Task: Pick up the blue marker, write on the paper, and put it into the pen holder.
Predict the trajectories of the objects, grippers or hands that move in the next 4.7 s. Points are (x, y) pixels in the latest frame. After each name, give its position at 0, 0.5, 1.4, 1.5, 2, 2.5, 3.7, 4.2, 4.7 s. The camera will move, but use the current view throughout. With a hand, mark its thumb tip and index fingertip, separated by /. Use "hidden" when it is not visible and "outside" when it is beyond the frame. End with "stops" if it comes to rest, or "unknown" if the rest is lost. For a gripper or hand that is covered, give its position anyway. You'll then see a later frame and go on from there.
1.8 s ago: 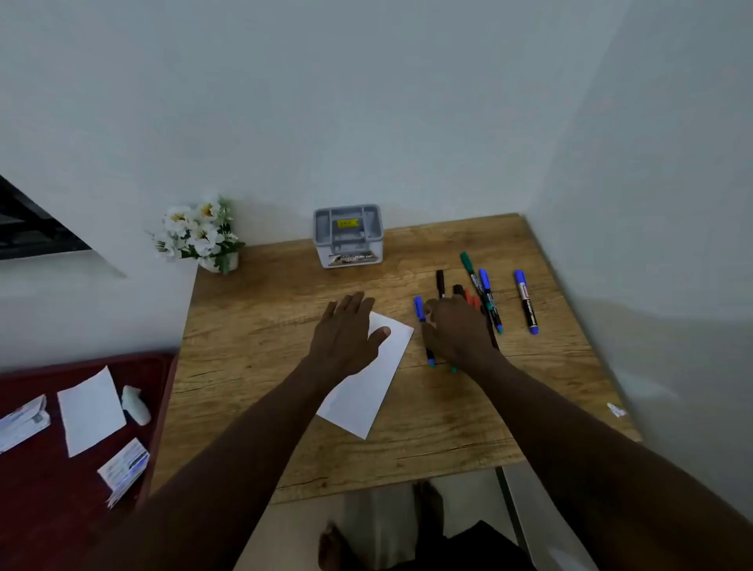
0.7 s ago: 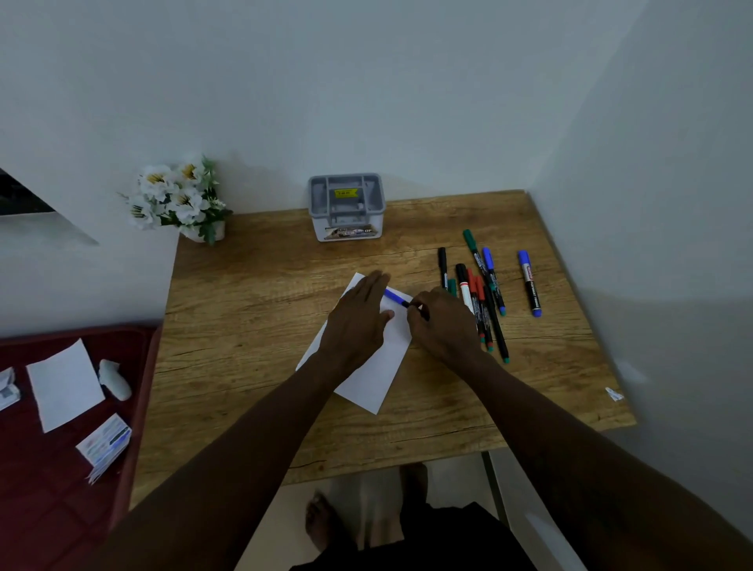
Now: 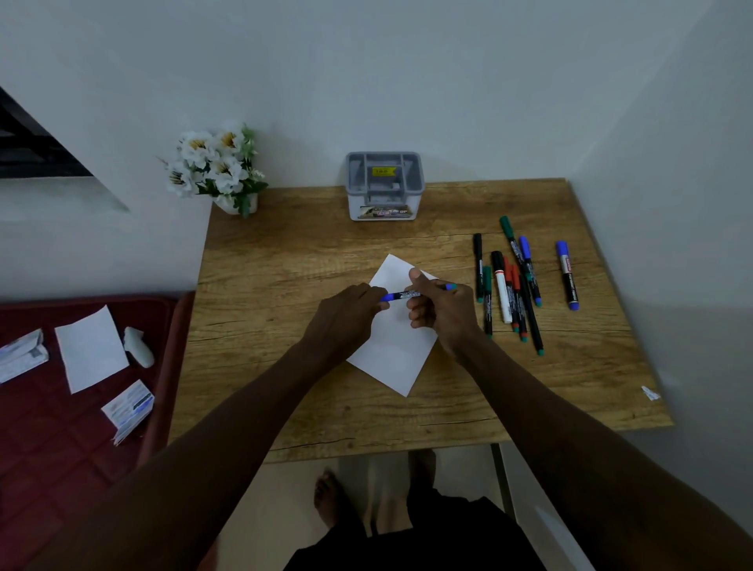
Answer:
thin blue-capped marker: (414, 293) (421, 303) (380, 331) (378, 331) (368, 326) (372, 328) (382, 316) (383, 313) (385, 311)
left hand: (376, 311)/(382, 294) (379, 317)/(385, 312) (338, 324)/(326, 302) (336, 324)/(326, 301) stops
right hand: (413, 275)/(409, 292) (401, 286)/(393, 306) (352, 337)/(349, 333) (351, 338)/(348, 337) (339, 338)/(346, 332) (341, 335)/(353, 331) (358, 320)/(362, 323) (359, 317)/(359, 318) (362, 312)/(361, 312)

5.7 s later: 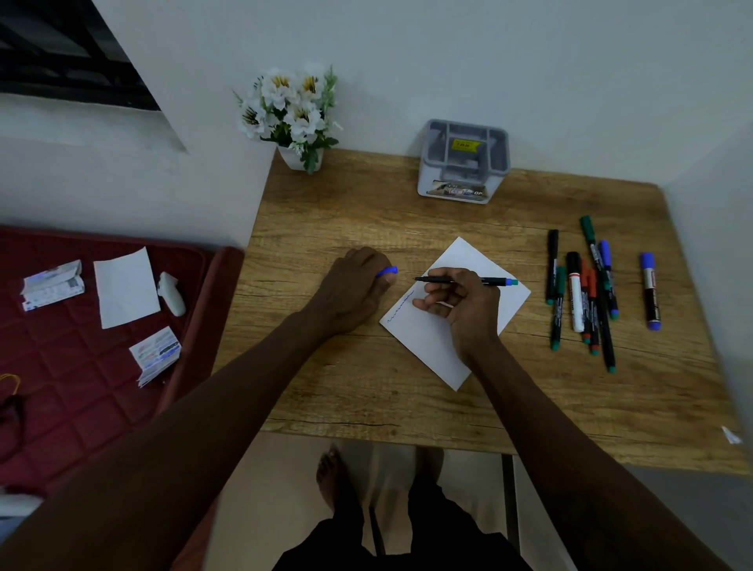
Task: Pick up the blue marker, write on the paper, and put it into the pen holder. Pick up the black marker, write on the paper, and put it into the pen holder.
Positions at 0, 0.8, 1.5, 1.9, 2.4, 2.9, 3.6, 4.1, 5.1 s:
thin blue-capped marker: (467, 280) (471, 286) (457, 285) (466, 282) (455, 259) (475, 221) (526, 150) (488, 160) (483, 170)
left hand: (390, 275)/(387, 273) (415, 285)/(419, 275) (421, 286)/(424, 286) (429, 285)/(432, 279) (420, 236)/(433, 227) (439, 219)/(443, 187) (431, 256)/(419, 263) (437, 266)/(423, 253) (443, 271)/(431, 248)
right hand: (451, 274)/(430, 279) (470, 279)/(455, 281) (444, 284)/(442, 282) (450, 282)/(451, 279) (459, 252)/(453, 245) (465, 236)/(471, 230) (505, 160)/(521, 155) (489, 165)/(498, 158) (553, 257)/(551, 267)

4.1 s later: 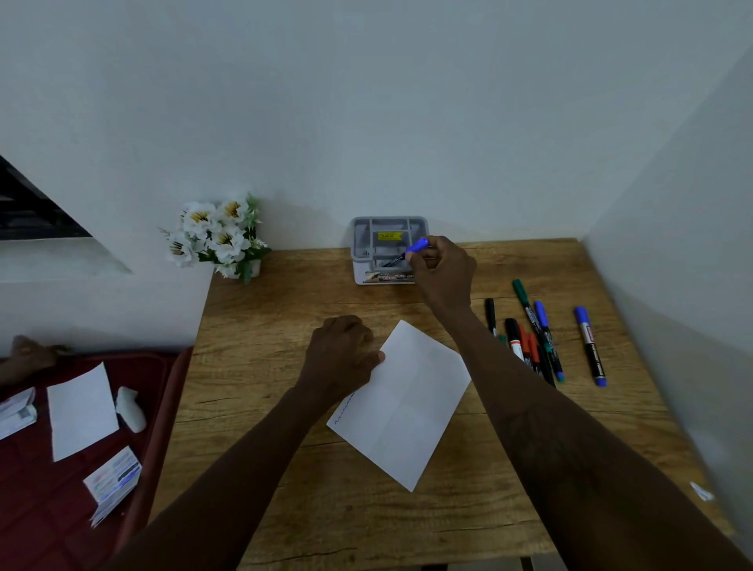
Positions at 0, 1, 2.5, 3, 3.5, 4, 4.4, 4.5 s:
thin black marker: (491, 319) (490, 319) (400, 347) (420, 354) (411, 361) (412, 361) (418, 359) (415, 355)
left hand: (381, 355)/(367, 341) (387, 359)/(374, 335) (310, 352)/(315, 357) (349, 385)/(328, 375) (357, 392)/(330, 374) stops
right hand: (411, 255)/(418, 246) (490, 328)/(492, 338) (380, 344)/(375, 338) (384, 346)/(372, 351) (375, 372)/(380, 374) stops

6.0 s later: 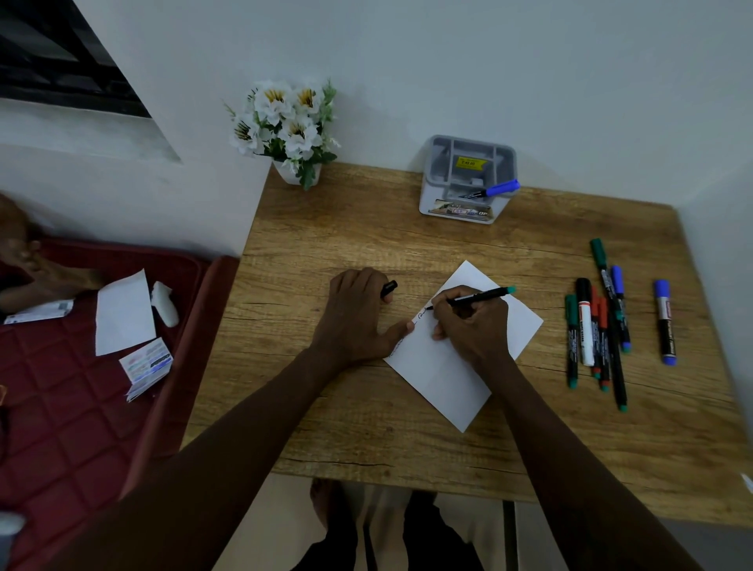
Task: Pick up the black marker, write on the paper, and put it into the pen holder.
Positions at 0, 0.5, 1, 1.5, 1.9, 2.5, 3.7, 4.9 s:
thin black marker: (472, 298) (475, 296) (478, 293) (477, 293) (487, 290) (482, 279) (467, 279) (496, 227)
left hand: (409, 322)/(384, 297) (409, 322)/(384, 298) (410, 322)/(384, 298) (410, 322)/(385, 298) (410, 320)/(384, 298) (416, 281)/(422, 277) (447, 279)/(449, 274) (467, 254)/(463, 225)
right hand: (442, 295)/(439, 302) (445, 293)/(445, 300) (449, 290)/(446, 295) (448, 291)/(447, 297) (456, 288)/(453, 290) (474, 272)/(460, 278) (467, 278)/(463, 278) (490, 229)/(508, 209)

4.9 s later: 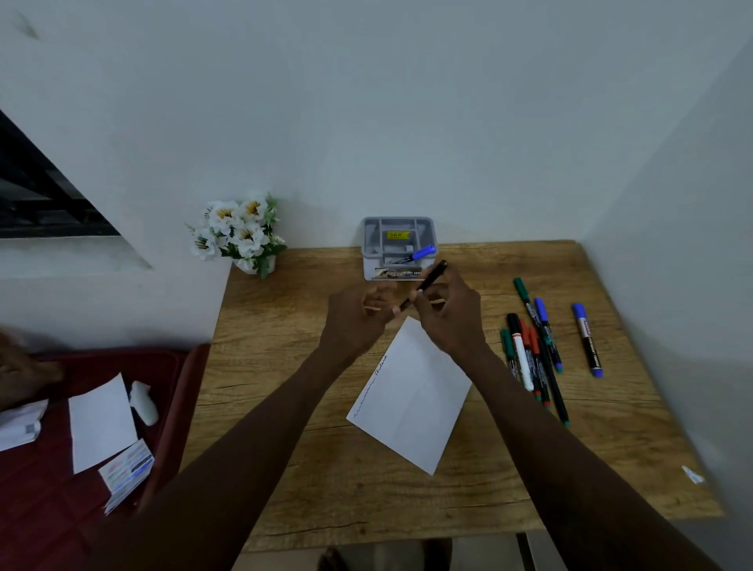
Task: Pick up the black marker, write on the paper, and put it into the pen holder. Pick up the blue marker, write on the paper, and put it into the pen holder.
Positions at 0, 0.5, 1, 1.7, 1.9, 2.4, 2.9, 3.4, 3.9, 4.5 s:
thin black marker: (422, 286) (457, 238) (446, 230) (418, 241) (418, 242) (407, 254) stops
thin blue-capped marker: (549, 334) (549, 334) (549, 334) (549, 334) (549, 334) (549, 334) (549, 334) (549, 334) (558, 330) (440, 324)
left hand: (400, 313)/(394, 289) (394, 370)/(384, 329) (393, 370)/(384, 329) (393, 369)/(383, 328) (393, 369)/(383, 328) (396, 369)/(387, 331) (431, 361)/(422, 329) (410, 365)/(402, 326) (412, 365)/(405, 328) (410, 345)/(423, 322)
right hand: (415, 289)/(425, 271) (449, 237)/(453, 232) (441, 232)/(474, 203) (428, 228)/(434, 214) (426, 229)/(431, 215) (435, 247)/(439, 237) (504, 305)/(501, 299) (549, 330)/(548, 337) (550, 327)/(562, 337) (434, 325)/(433, 329)

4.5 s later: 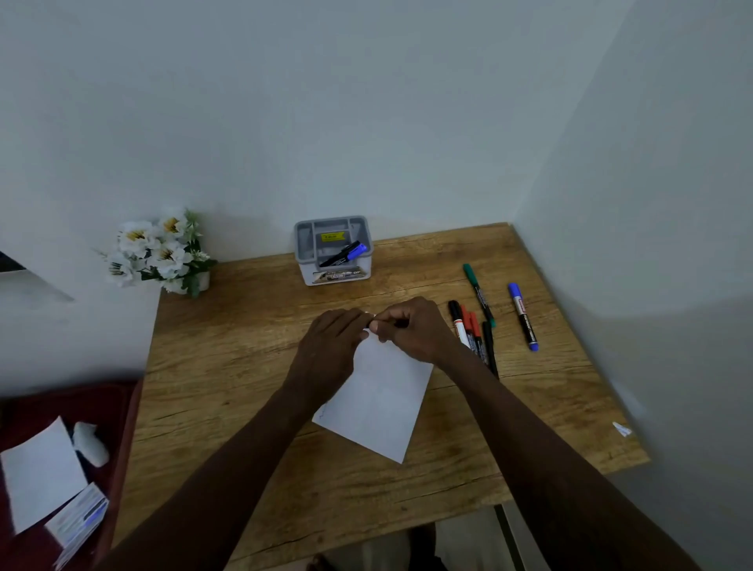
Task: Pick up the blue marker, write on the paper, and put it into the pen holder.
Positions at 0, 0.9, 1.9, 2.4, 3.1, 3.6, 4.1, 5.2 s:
left hand: (355, 344)/(366, 320) (344, 336)/(346, 362) (334, 369)/(312, 375) stops
right hand: (375, 322)/(374, 326) (346, 319)/(348, 339) (360, 337)/(354, 335) (359, 338)/(359, 341) (362, 335)/(363, 340) (362, 334)/(364, 339) (365, 333)/(367, 336) (366, 326)/(366, 327)

